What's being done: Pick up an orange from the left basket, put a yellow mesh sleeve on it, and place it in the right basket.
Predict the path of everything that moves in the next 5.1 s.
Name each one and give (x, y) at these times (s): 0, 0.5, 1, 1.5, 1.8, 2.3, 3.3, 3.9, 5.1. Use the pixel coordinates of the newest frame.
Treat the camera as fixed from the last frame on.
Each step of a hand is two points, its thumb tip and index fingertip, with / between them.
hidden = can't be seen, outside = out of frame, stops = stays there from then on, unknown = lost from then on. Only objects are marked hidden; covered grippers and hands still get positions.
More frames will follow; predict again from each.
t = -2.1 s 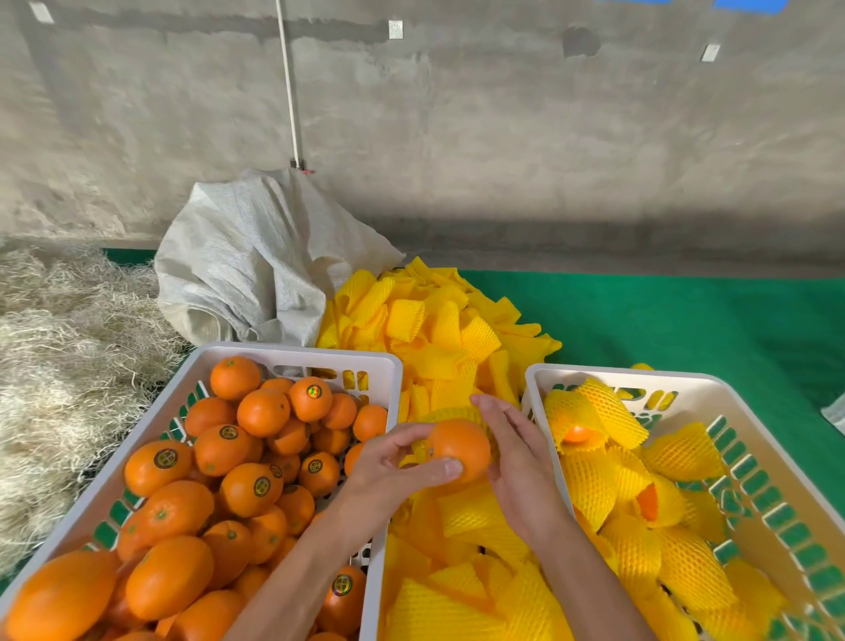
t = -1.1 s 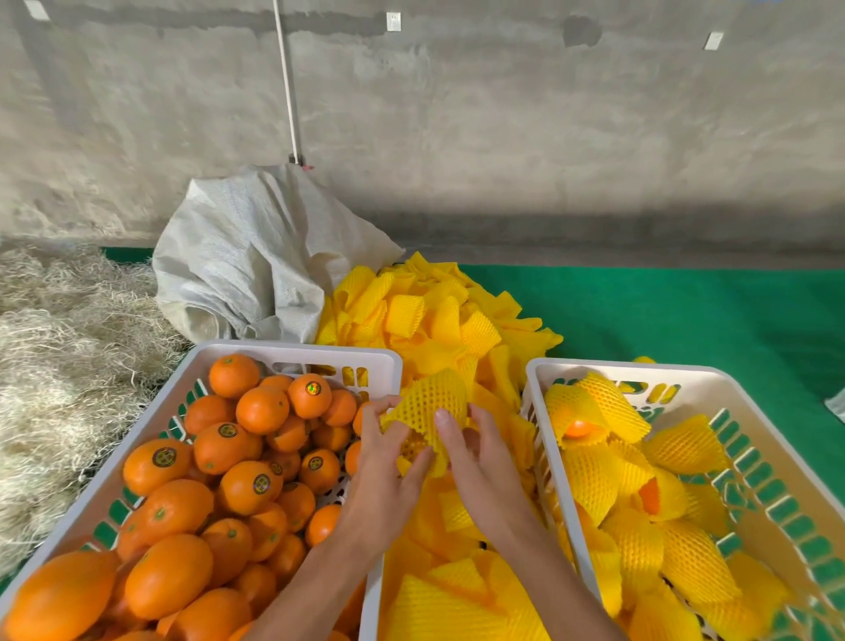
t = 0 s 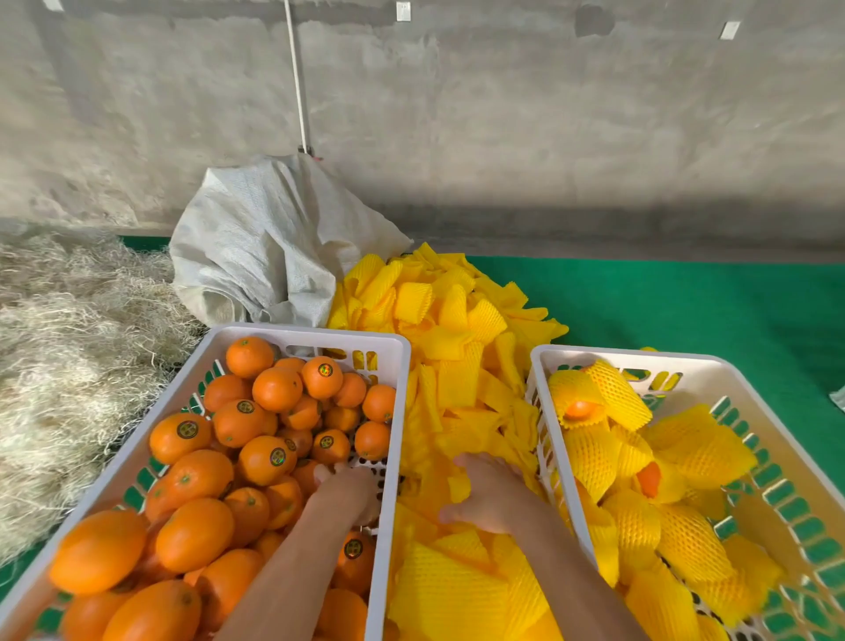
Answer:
orange: hidden (312, 474) (378, 381) (399, 385) (441, 406) (438, 414) (400, 393) stops
yellow mesh sleeve: (462, 486) (461, 436) (457, 400) (470, 385) (481, 404) (472, 418) (430, 369) (442, 358) (437, 372)
left hand: (349, 502)/(364, 477) (359, 491)/(342, 462) (401, 392)/(361, 356) (422, 398)/(374, 354) (457, 426)/(435, 372) (440, 404)/(443, 390) (421, 398)/(406, 389) (416, 387)/(419, 374) (413, 380)/(408, 376)
right hand: (437, 511)/(454, 454) (443, 429)/(459, 457) (475, 395)/(492, 377) (495, 389)/(492, 378) (453, 417)/(483, 380) (450, 428)/(444, 378) (432, 416)/(420, 396) (447, 413)/(450, 390) (422, 420)/(444, 382)

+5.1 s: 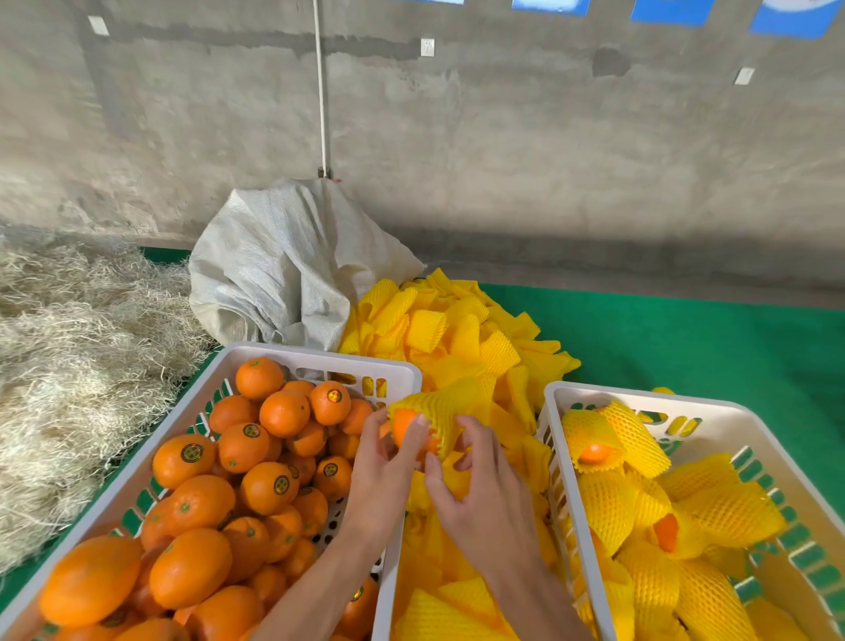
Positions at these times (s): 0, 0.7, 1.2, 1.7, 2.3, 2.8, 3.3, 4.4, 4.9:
orange: (415, 424) (404, 427) (437, 435) (415, 423) (607, 427) (755, 594) hidden hidden hidden
yellow mesh sleeve: (449, 407) (419, 412) (437, 414) (416, 419) (609, 421) (767, 584) hidden hidden hidden
orange: hidden hidden hidden hidden hidden hidden hidden (370, 454) (425, 437)
yellow mesh sleeve: hidden hidden hidden hidden hidden hidden hidden (449, 474) (464, 425)
left hand: (425, 416)/(419, 410) (430, 433)/(396, 416) (456, 451)/(424, 401) (422, 458)/(399, 387) (408, 434)/(414, 447) unknown
right hand: (432, 458)/(456, 418) (451, 452)/(448, 439) (467, 444)/(467, 430) (458, 445)/(451, 424) (603, 423)/(573, 407) (485, 443)/(499, 436) (473, 537)/(471, 495) (457, 445)/(469, 473) (455, 442)/(458, 454)

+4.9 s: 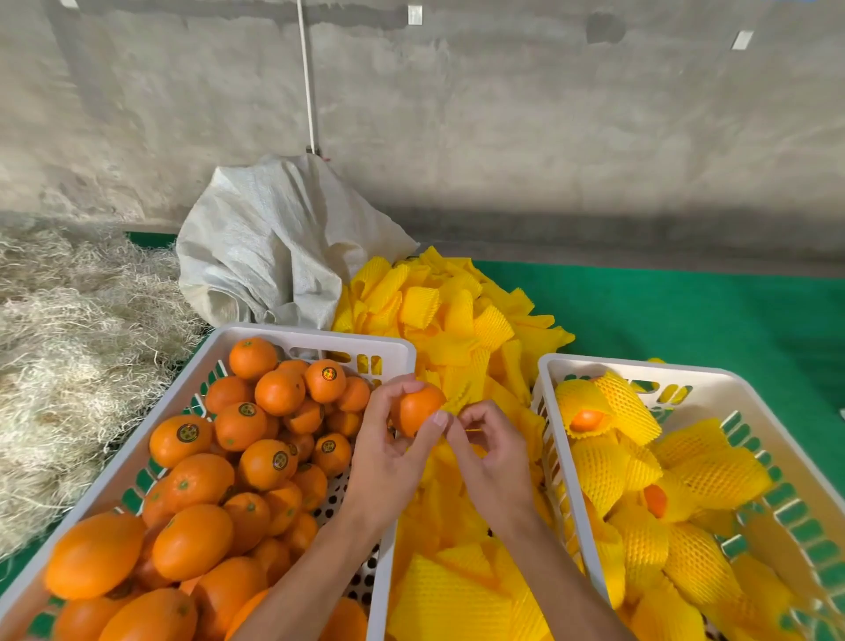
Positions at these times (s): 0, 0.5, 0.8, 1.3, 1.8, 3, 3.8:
orange: (420, 410) (391, 406) (381, 405) (386, 409) (389, 410) (449, 407) (436, 422)
yellow mesh sleeve: (458, 397) (457, 397) (451, 408) (450, 410) (455, 420) (479, 407) (464, 433)
left hand: (438, 414)/(422, 385) (415, 414)/(392, 383) (398, 409)/(377, 389) (401, 408)/(381, 389) (409, 409)/(388, 389) (467, 441)/(439, 382) (469, 439)/(425, 415)
right hand: (449, 413)/(453, 425) (486, 406)/(469, 393) (485, 406)/(468, 392) (482, 400)/(465, 386) (503, 385)/(473, 389) (502, 386)/(494, 433) (474, 399)/(478, 398)

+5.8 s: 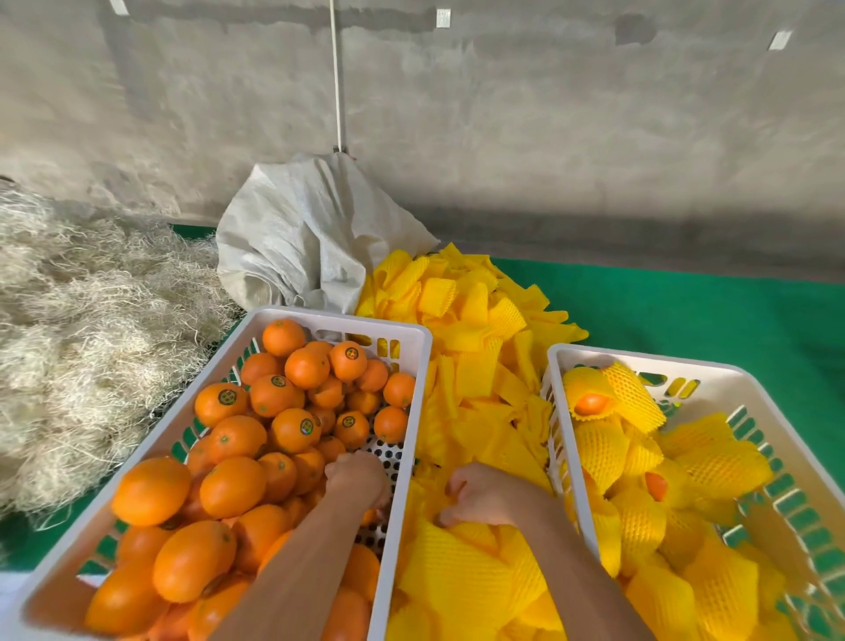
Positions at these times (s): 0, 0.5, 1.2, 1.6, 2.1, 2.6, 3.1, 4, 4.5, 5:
orange with sticker: (368, 511) (379, 383) (418, 382) (402, 373) (412, 377) (455, 406) (449, 402) (435, 398) (453, 405) (460, 411)
yellow mesh sleeve: hidden (454, 446) (454, 383) (440, 395) (478, 380) (470, 385) (474, 406) (449, 394) (457, 398) (461, 400)
left hand: (373, 485)/(360, 460) (396, 380)/(363, 364) (454, 395)/(424, 361) (412, 375)/(405, 360) (405, 363)/(418, 354) (456, 401)/(460, 391) (451, 383)/(452, 390) (456, 393)/(442, 390) (460, 409)/(470, 400) (462, 407)/(463, 391)
right hand: (430, 519)/(445, 491) (439, 451)/(453, 453) (460, 387)/(457, 374) (461, 381)/(439, 378) (511, 369)/(488, 363) (494, 371)/(478, 374) (482, 377)/(471, 386) (479, 372)/(465, 380) (478, 373)/(450, 376) (488, 376)/(452, 380)

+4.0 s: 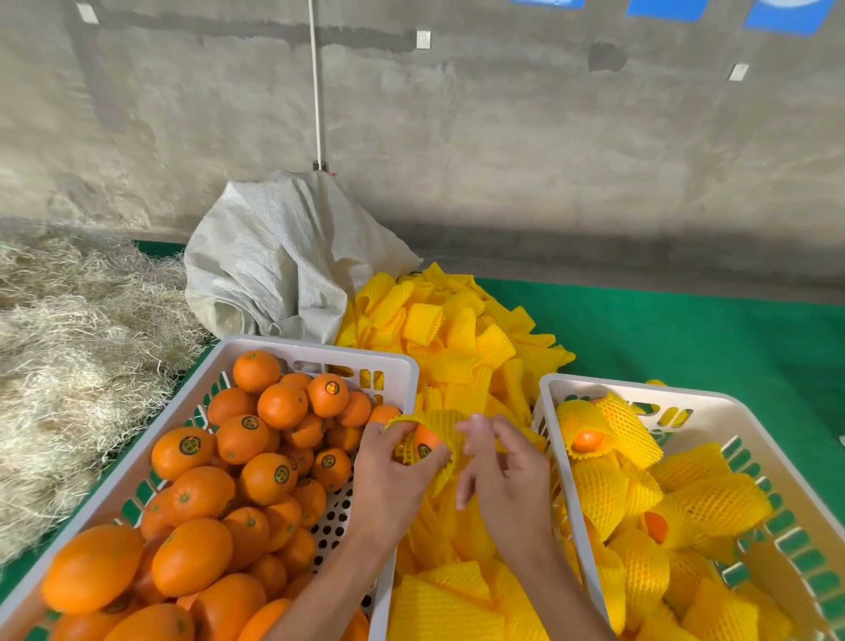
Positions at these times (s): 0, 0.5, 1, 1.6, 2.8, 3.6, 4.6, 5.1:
orange with sticker: (425, 443) (444, 449) (451, 455) (515, 418) (767, 577) stops
yellow mesh sleeve: (440, 439) (448, 441) (451, 443) (515, 415) (761, 578) stops
orange: hidden hidden hidden hidden hidden (412, 412) (412, 415) (426, 475)
yellow mesh sleeve: hidden hidden hidden hidden (416, 535) (457, 417) (462, 449) (477, 465)
left hand: (448, 439)/(433, 436) (453, 456)/(463, 446) (455, 455)/(456, 437) (438, 439)/(447, 431) (358, 579)/(355, 556) (440, 432)/(425, 390) (417, 417)/(416, 391) (424, 441)/(457, 430)
right hand: (474, 419)/(459, 427) (471, 415)/(440, 418) (482, 417)/(442, 421) (519, 407)/(521, 395) (412, 537)/(433, 544) (465, 433)/(451, 431) (477, 434)/(459, 434) (495, 420)/(471, 428)

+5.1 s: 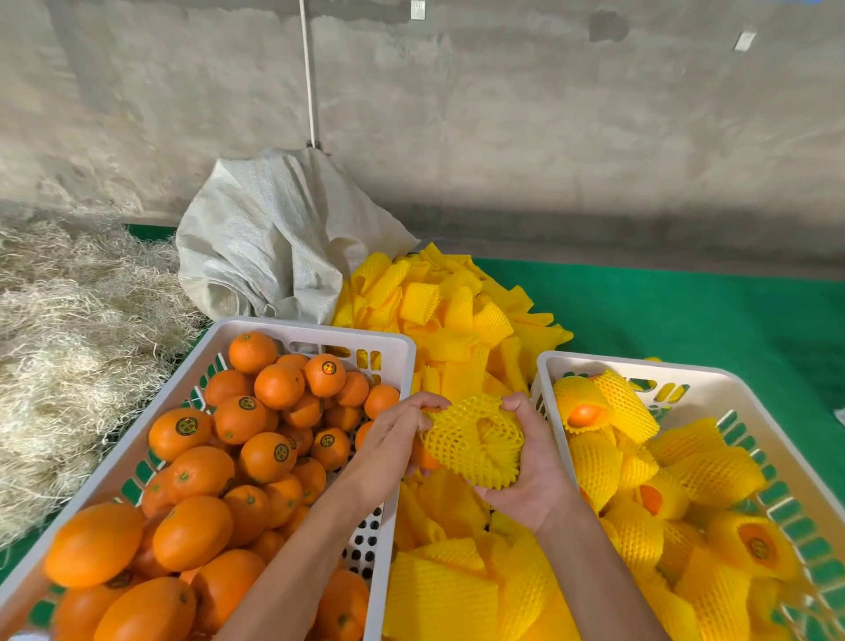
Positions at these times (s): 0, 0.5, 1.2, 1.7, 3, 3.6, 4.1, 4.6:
orange: (424, 451) (415, 462) (404, 463) (437, 393) (468, 428) (474, 424) (457, 401) (501, 393)
yellow mesh sleeve: (474, 440) (474, 436) (460, 440) (493, 437) (483, 447) (497, 420) (455, 398) (499, 390)
left hand: (422, 417)/(454, 406) (421, 422)/(443, 422) (413, 420)/(435, 459) (445, 411)/(436, 386) (465, 406)/(478, 405) (495, 420)/(480, 391) (442, 420)/(452, 421) (473, 429)/(484, 393)
right hand: (492, 396)/(468, 404) (494, 390)/(477, 387) (472, 397)/(452, 403) (519, 391)/(526, 439) (509, 382)/(484, 402) (489, 393)/(487, 385) (497, 381)/(458, 393) (503, 384)/(474, 385)

